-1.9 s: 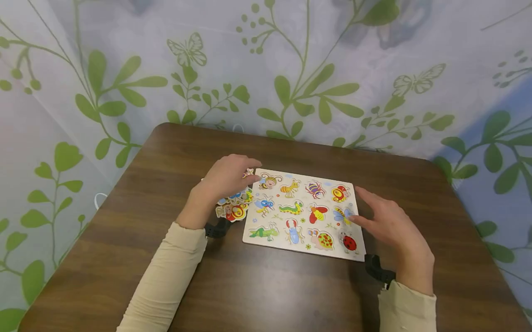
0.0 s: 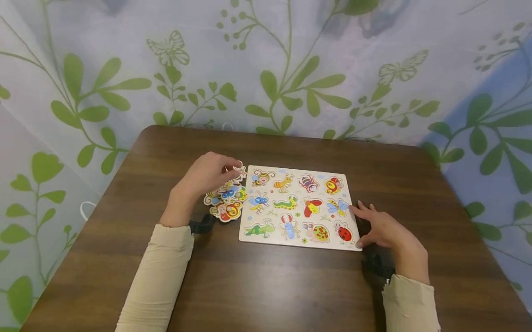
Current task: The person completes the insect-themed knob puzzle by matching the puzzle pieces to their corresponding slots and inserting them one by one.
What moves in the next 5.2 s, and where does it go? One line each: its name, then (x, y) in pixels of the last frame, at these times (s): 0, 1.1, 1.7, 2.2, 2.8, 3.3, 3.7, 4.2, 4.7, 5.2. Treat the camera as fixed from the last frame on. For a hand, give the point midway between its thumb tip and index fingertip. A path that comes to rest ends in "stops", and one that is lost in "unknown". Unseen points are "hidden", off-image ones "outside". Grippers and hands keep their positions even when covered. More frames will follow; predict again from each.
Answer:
blue ant puzzle piece: (229, 193) (231, 193) (240, 189) (248, 185) (245, 187) (246, 190) (259, 193) (263, 200) stops
left hand: (242, 171) (234, 190) (241, 190) (249, 188) (248, 187) (249, 187) (263, 191) (266, 198) (266, 201) (263, 203)

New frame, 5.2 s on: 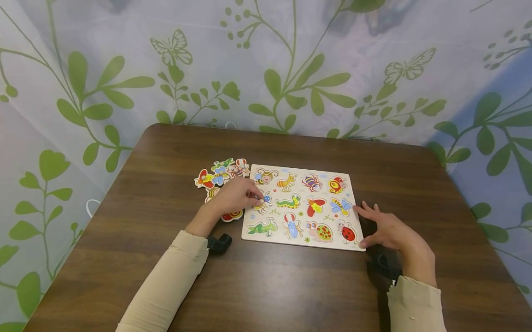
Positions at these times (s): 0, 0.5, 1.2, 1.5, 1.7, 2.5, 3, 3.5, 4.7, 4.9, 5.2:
striped spider puzzle piece: (234, 172) (234, 172) (234, 172) (234, 172) (234, 175) (233, 180) (235, 178) (251, 173) (298, 188) (303, 189) (313, 185)
left hand: (266, 203) (266, 202) (233, 166) (238, 169) (241, 171) (239, 178) (238, 175) (253, 169) (302, 187) (308, 187) (318, 183)

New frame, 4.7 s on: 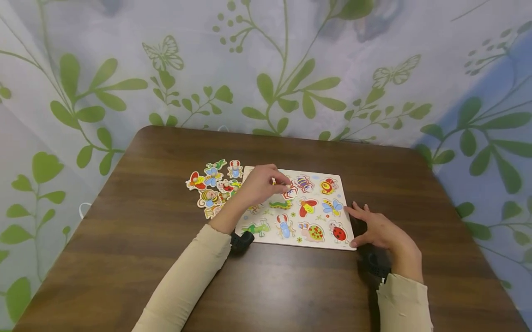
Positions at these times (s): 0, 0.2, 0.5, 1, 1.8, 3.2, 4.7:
striped spider puzzle piece: (289, 189) (295, 190) (305, 186) stops
left hand: (294, 188) (300, 188) (309, 185) (312, 185) (311, 184) (312, 183) (237, 158)

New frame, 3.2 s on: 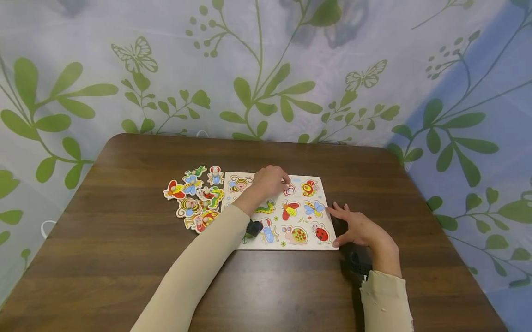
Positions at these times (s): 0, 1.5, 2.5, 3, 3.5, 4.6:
blue beetle puzzle piece with red pincers: (215, 176) (215, 176) (217, 174) (217, 173) (240, 177) (268, 230)
left hand: (293, 185) (217, 163) (220, 173) (221, 170) (246, 177) (276, 228)

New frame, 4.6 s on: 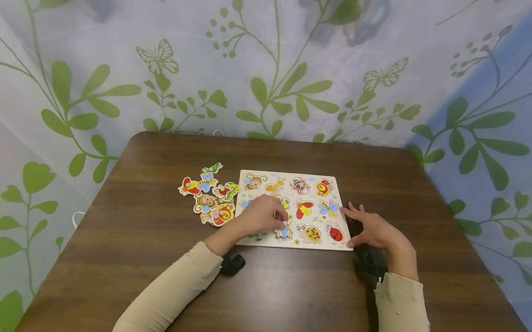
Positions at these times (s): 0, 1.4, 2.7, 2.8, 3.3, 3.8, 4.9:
green caterpillar puzzle piece: (231, 190) (231, 190) (231, 190) (231, 190) (232, 191) (233, 189) (268, 196)
left hand: (290, 227) (288, 231) (233, 183) (234, 185) (236, 190) (238, 189) (272, 198)

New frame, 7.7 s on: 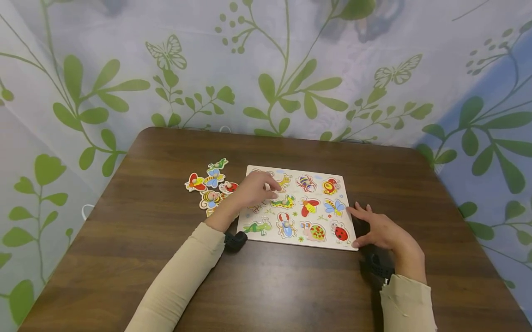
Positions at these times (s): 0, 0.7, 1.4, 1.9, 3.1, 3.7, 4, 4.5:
green grasshopper puzzle piece: (218, 164) (218, 164) (221, 166) (212, 162) (213, 164) (215, 157) (225, 155) (263, 184)
left hand: (282, 193) (221, 162) (219, 167) (217, 161) (213, 165) (215, 158) (226, 157) (264, 185)

